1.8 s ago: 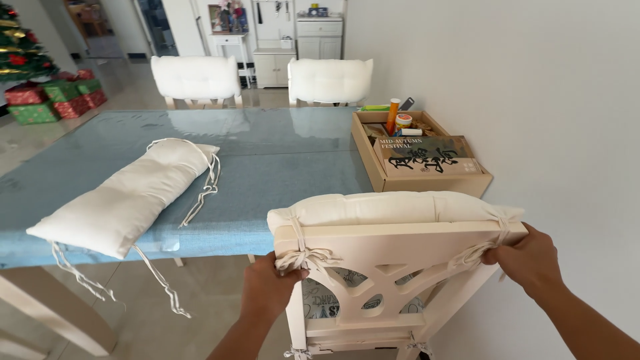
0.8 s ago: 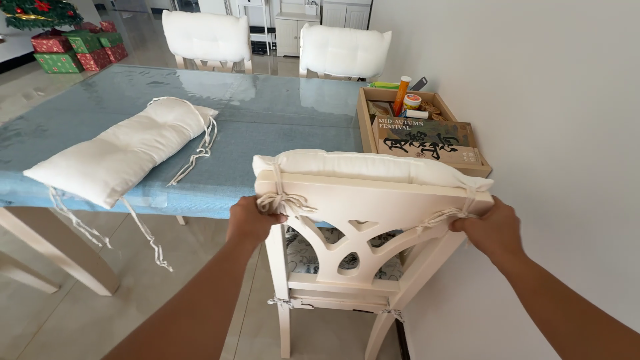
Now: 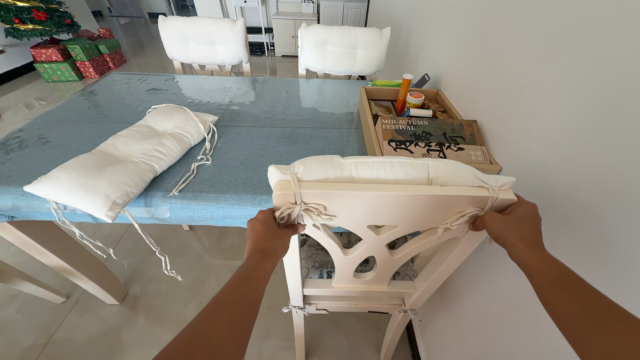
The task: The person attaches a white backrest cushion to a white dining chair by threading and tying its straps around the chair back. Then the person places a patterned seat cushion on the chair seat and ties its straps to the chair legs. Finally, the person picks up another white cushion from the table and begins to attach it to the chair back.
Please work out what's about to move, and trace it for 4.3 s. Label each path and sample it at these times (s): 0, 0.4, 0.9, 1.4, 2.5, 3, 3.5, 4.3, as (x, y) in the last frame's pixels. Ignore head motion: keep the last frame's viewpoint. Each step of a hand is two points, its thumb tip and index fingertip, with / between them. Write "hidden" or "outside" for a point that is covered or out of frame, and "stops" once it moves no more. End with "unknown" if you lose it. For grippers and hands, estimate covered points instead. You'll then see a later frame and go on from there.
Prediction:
white dining chair with tied-on backrest cushion: (368, 262) (369, 266) (370, 248) (370, 248) hidden hidden hidden hidden
left hand: (304, 229)/(292, 225) (308, 229)/(288, 221) (250, 222)/(245, 224) outside/(36, 298) unknown
right hand: (476, 225)/(486, 212) (466, 206)/(527, 164) (388, 184)/(393, 159) (229, 218)/(218, 225) outside outside outside outside

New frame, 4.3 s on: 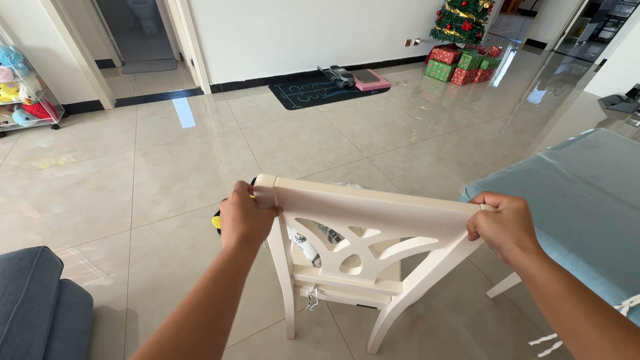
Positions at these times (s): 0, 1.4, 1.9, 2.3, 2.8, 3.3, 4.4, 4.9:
Paris-patterned seat cushion: (325, 230) (325, 230) (325, 230) (325, 230) (324, 222) (344, 220) (354, 219) (345, 218)
left hand: (278, 211)/(255, 197) (200, 181)/(209, 184) (229, 180)/(235, 184) (242, 177)/(246, 177) (279, 198)/(267, 197) (296, 209)/(293, 218) (333, 254)/(334, 255) (333, 244)/(339, 252)
right hand: (474, 231)/(466, 217) (230, 189)/(232, 192) (242, 189)/(243, 194) (280, 209)/(293, 212) (296, 233)/(314, 234) (315, 242)/(335, 240) (312, 308)/(315, 304) (327, 270)/(324, 270)

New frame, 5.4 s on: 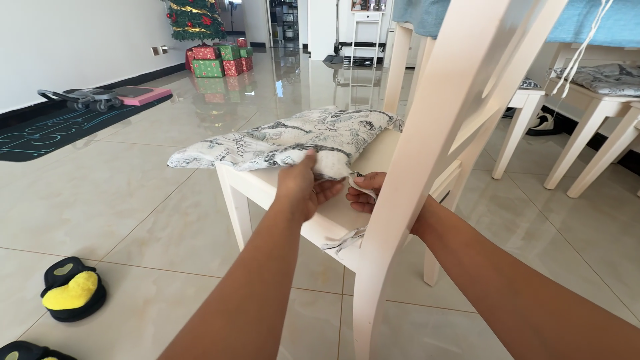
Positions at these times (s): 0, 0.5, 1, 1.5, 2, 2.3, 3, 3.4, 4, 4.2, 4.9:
Paris-patterned seat cushion: (295, 140) (295, 143) (297, 156) (298, 154) (296, 151) (298, 153) (292, 154) (296, 156) (293, 153) stops
left hand: (315, 152)/(329, 164) (346, 188)/(346, 197) (358, 231)/(363, 252) (389, 246)/(403, 264) (389, 248)/(394, 272) (392, 254)/(404, 264) (380, 246)/(374, 249) (381, 237)/(384, 249) (378, 232)/(391, 239) (385, 232)/(400, 237) (396, 238)/(405, 251)
right hand: (359, 179)/(359, 185) (367, 185)/(360, 194) (428, 226)/(422, 238) (398, 284)/(393, 308) (397, 273)/(395, 274) (397, 251)/(389, 264) (392, 249)/(399, 269) (396, 251)/(387, 265) (420, 306)/(424, 318) (415, 254)/(410, 260) (417, 267)/(404, 264)

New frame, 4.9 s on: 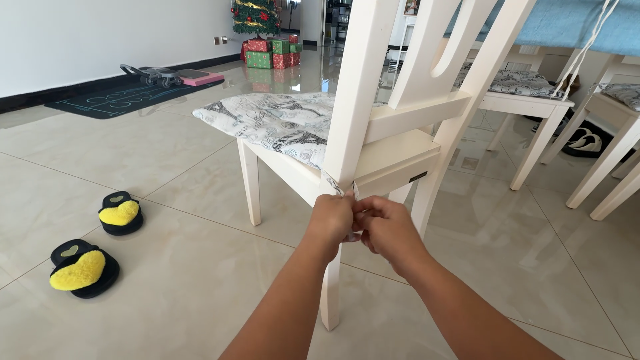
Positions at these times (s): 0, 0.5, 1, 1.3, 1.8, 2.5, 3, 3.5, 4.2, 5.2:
left hand: (351, 194)/(359, 208) (357, 190)/(363, 204) (344, 186)/(348, 199) (336, 200)/(340, 206) (341, 195)/(344, 199) (335, 183)/(333, 182) (341, 177)/(346, 175) (341, 187)/(342, 186) (334, 188)/(330, 195) (323, 185)/(319, 198)
right hand: (361, 217)/(352, 215) (358, 211)/(353, 220) (368, 210)/(364, 218) (371, 215)/(376, 220) (357, 217)/(357, 215) (360, 198)/(355, 191) (353, 169)/(350, 182) (353, 179)/(348, 182) (373, 192)/(372, 198) (378, 188)/(377, 193)

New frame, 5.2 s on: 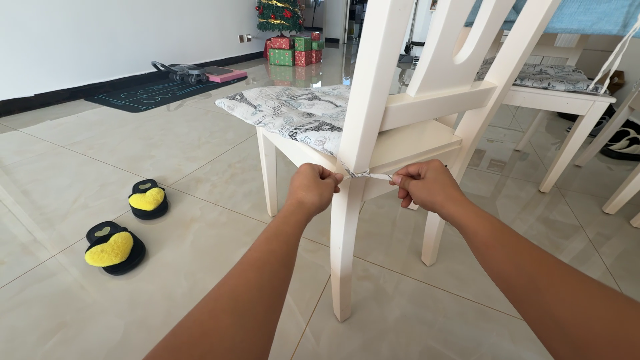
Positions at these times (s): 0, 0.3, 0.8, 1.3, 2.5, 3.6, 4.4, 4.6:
left hand: (340, 175)/(336, 188) (344, 164)/(344, 173) (360, 168)/(362, 182) (349, 173)/(340, 178) (350, 169)/(354, 182) (360, 175)/(349, 182) (356, 174)/(343, 185) (349, 171)/(336, 184)
right hand: (395, 180)/(395, 185) (390, 178)/(393, 185) (372, 173)/(361, 184) (359, 181)/(349, 188) (362, 180)/(341, 166) (358, 180)/(358, 180) (368, 188)/(372, 176) (373, 189)/(377, 181)

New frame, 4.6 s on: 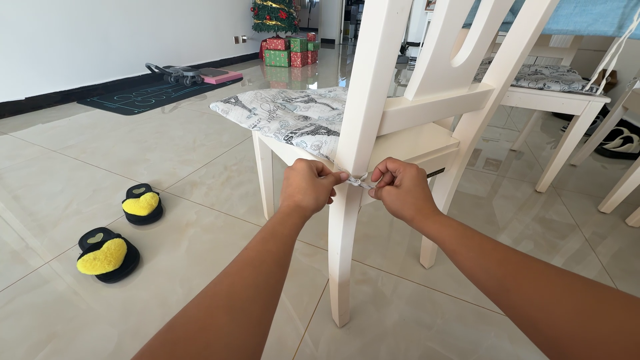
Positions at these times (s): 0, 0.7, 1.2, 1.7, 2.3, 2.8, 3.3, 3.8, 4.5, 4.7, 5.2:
Paris-patterned seat cushion: (299, 116) (302, 115) (302, 115) (314, 111) (339, 108) (364, 118) (374, 121) (361, 123) (369, 124) stops
left hand: (349, 175)/(336, 188) (317, 163)/(314, 170) (387, 210)/(379, 215) (419, 145)/(386, 126) (348, 149)/(344, 140) (362, 153)/(362, 144) (435, 146)/(425, 143) (434, 120)/(425, 120) (445, 106)/(441, 116) (441, 108)/(434, 122) (446, 125)/(437, 134)
right hand: (372, 192)/(376, 185) (393, 196)/(393, 193) (421, 187)/(417, 188) (466, 173)/(458, 174) (491, 161)/(481, 163) (478, 126)/(472, 130) (457, 123)/(452, 127) (451, 114)/(448, 118) (448, 109)/(442, 116) (454, 107)/(452, 112) (463, 128)/(459, 134)

